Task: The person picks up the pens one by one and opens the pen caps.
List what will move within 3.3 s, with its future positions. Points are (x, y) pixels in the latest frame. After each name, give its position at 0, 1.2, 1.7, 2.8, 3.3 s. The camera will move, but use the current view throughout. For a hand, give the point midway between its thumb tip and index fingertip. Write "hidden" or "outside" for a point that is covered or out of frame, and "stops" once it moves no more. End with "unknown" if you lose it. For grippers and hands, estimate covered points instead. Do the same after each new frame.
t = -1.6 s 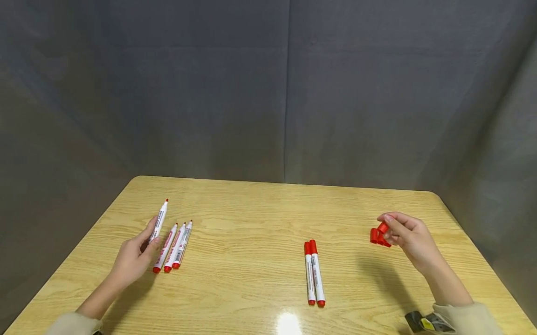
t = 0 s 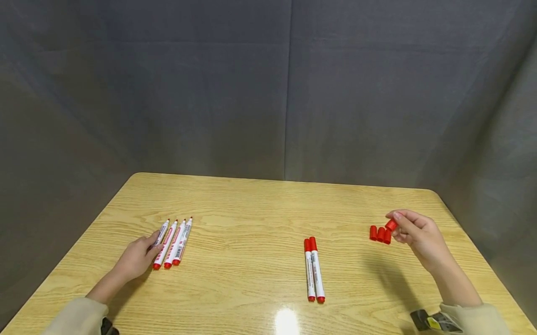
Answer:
white marker with red tip: (159, 238) (166, 229) stops
red marker cap: (391, 225) (394, 230) (399, 228) (399, 233) (398, 236)
left hand: (168, 233) (170, 224) (181, 218) (204, 220) (204, 220)

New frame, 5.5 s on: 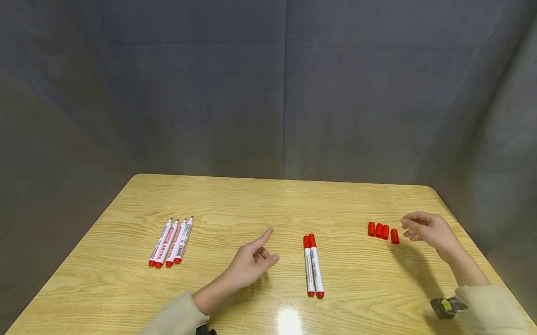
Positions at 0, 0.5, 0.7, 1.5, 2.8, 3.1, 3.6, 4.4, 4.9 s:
white marker with red tip: (309, 269) (309, 269) (309, 269) (308, 267) (296, 257) (299, 252) (304, 248) (312, 242) (311, 240)
red marker cap: (306, 242) (306, 242) (306, 242) (306, 241) (301, 231) (304, 224) (310, 219) (321, 218) (321, 217)
left hand: (277, 238) (293, 248) (298, 248) (305, 255) (297, 248) (299, 245) (304, 243) (311, 240) (313, 234)
right hand: (395, 217) (390, 214) (388, 213) (387, 212) (373, 217) (353, 220) (335, 216) (316, 212) (317, 209)

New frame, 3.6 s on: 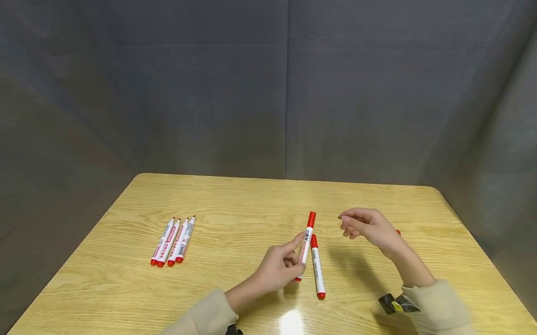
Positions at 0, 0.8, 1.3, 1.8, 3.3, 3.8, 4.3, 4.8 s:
white marker with red tip: (305, 248) (313, 243) (312, 241) (311, 235) (314, 229) (314, 241) (313, 241) hidden
red marker cap: (311, 220) (322, 219) (323, 217) (327, 212) (336, 208) (329, 218) (329, 219) hidden
left hand: (305, 243) (313, 241) (314, 235) (314, 232) (314, 230) (314, 238) (313, 239) unknown
right hand: (336, 216) (317, 212) (319, 210) (323, 206) (333, 201) (325, 214) (325, 215) unknown

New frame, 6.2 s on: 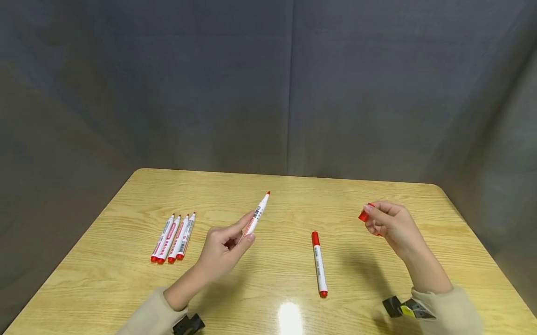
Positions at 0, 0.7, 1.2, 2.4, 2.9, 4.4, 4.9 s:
white marker with red tip: (254, 221) (229, 214) (214, 213) (175, 207) (162, 213) (157, 233) (158, 234)
red marker cap: (365, 215) (368, 222) (371, 225) (374, 228) (377, 229) (387, 230) (390, 231)
left hand: (257, 221) (232, 216) (215, 216) (183, 209) (170, 212) (166, 228) (167, 229)
right hand: (360, 209) (363, 215) (366, 218) (368, 220) (371, 221) (380, 223) (384, 224)

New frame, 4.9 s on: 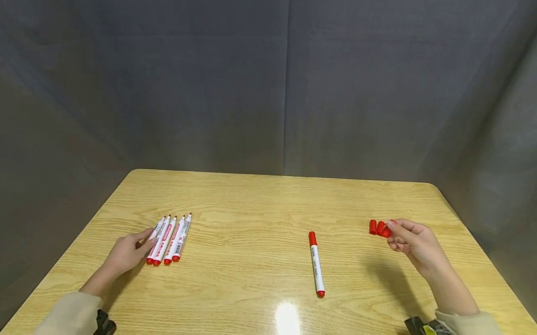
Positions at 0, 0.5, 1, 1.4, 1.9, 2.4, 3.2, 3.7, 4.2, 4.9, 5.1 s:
red marker cap: (387, 231) (391, 232) (395, 229) (399, 228) (401, 228) (404, 229) (407, 231) (408, 234) (404, 236) stops
left hand: (163, 230) (162, 227) (167, 218) (179, 214) (188, 214) (195, 217) (195, 218) (196, 218) (199, 218) (238, 224) (248, 222)
right hand: (381, 223) (384, 222) (388, 221) (390, 221) (393, 220) (394, 221) (398, 223) (397, 229) (395, 231) (400, 226) (400, 224)

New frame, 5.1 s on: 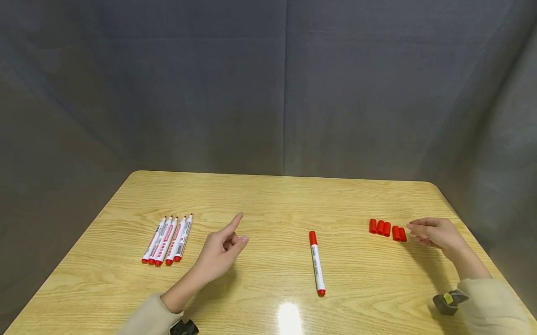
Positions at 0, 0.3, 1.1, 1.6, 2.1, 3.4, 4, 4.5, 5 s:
white marker with red tip: (317, 266) (317, 266) (317, 266) (317, 266) (318, 264) (323, 245) (325, 241) (321, 238) (304, 241)
red marker cap: (313, 237) (313, 237) (313, 237) (313, 237) (316, 236) (328, 215) (331, 214) (332, 211) (386, 186)
left hand: (249, 222) (265, 224) (295, 242) (313, 254) (317, 258) (322, 243) (322, 239) (321, 231) (302, 237)
right hand: (400, 223) (399, 220) (392, 218) (392, 218) (393, 217) (348, 211) (326, 207) (328, 202) (379, 179)

